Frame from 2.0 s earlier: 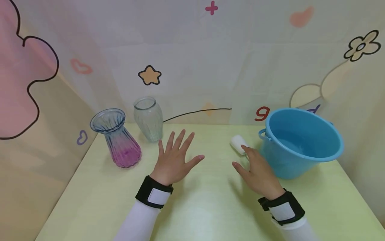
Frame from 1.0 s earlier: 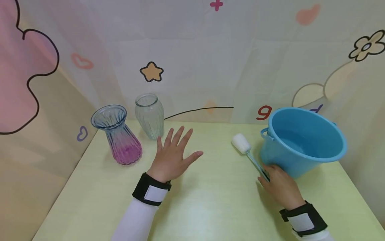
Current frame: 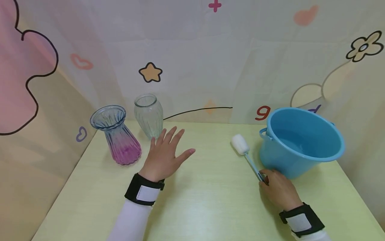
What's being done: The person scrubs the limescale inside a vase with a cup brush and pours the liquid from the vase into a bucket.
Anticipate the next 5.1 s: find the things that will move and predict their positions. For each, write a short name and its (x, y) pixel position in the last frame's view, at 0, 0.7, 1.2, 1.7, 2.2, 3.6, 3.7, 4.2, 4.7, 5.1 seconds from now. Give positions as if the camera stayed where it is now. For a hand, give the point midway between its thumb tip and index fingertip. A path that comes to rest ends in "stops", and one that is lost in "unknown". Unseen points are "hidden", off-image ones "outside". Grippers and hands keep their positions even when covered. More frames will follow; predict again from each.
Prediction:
blue and pink glass vase: (119, 137) (119, 137) (119, 137) (120, 137) (119, 137) (160, 152) (166, 154) (202, 161) (218, 166) (220, 169)
left hand: (190, 139) (126, 143) (117, 129) (124, 125) (127, 122) (171, 139) (177, 140) (213, 151) (228, 158) (230, 160)
right hand: (259, 174) (260, 177) (260, 178) (260, 178) (261, 179) stops

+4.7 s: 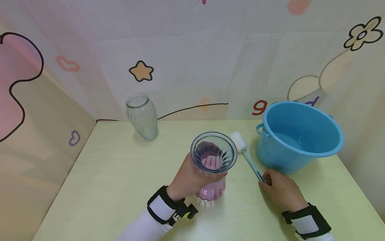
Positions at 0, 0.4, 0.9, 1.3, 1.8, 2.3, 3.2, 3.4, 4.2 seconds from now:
cup brush with white sponge head and blue handle: (247, 156) (247, 156) (247, 156) (247, 156) (247, 156) (247, 156) (252, 154) (258, 158) (275, 162)
right hand: (260, 178) (260, 179) (260, 179) (260, 178) (260, 179) (261, 177) (266, 155) (269, 151) (307, 138)

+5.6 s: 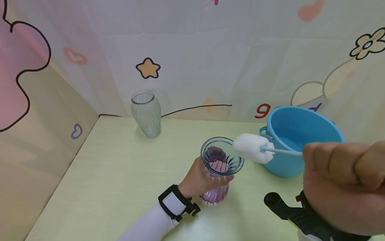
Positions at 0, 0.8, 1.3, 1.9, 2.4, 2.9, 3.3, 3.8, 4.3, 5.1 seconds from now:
cup brush with white sponge head and blue handle: (276, 151) (235, 157) (234, 156) (231, 156) (230, 156) (228, 156) (223, 159) (222, 158) (222, 160) (217, 164)
right hand: (367, 170) (288, 147) (278, 137) (272, 135) (271, 134) (265, 133) (248, 135) (243, 137) (241, 143) (222, 149)

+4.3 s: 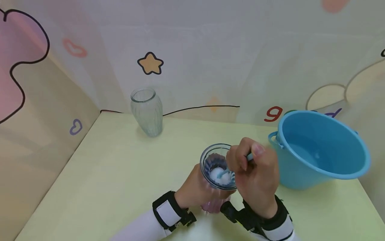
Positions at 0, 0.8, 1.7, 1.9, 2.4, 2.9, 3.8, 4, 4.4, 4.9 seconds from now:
cup brush with white sponge head and blue handle: (224, 173) (219, 177) hidden hidden (221, 174) (223, 177) (227, 175) (224, 175) (222, 177) (224, 181)
right hand: (248, 154) (225, 160) (216, 160) (215, 160) (213, 159) (221, 156) (254, 152) (244, 151) (224, 147) (216, 157)

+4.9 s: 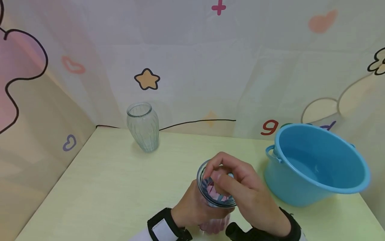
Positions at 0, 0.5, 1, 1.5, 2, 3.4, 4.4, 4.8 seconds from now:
cup brush with white sponge head and blue handle: (220, 196) (221, 197) (222, 196) (224, 196) (227, 197) (224, 191) (225, 194) (228, 190)
right hand: (212, 170) (224, 171) (231, 171) (237, 170) (255, 173) (222, 156) (220, 166) (238, 159)

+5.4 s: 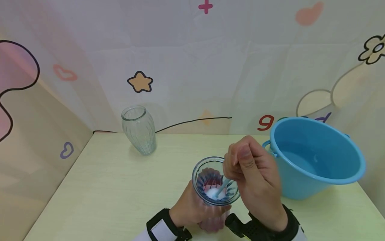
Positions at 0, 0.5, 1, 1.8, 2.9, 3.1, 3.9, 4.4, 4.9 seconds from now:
right hand: (234, 153) (219, 160) (208, 168) (207, 168) (230, 162) (226, 162) (214, 163) (209, 167) (206, 171)

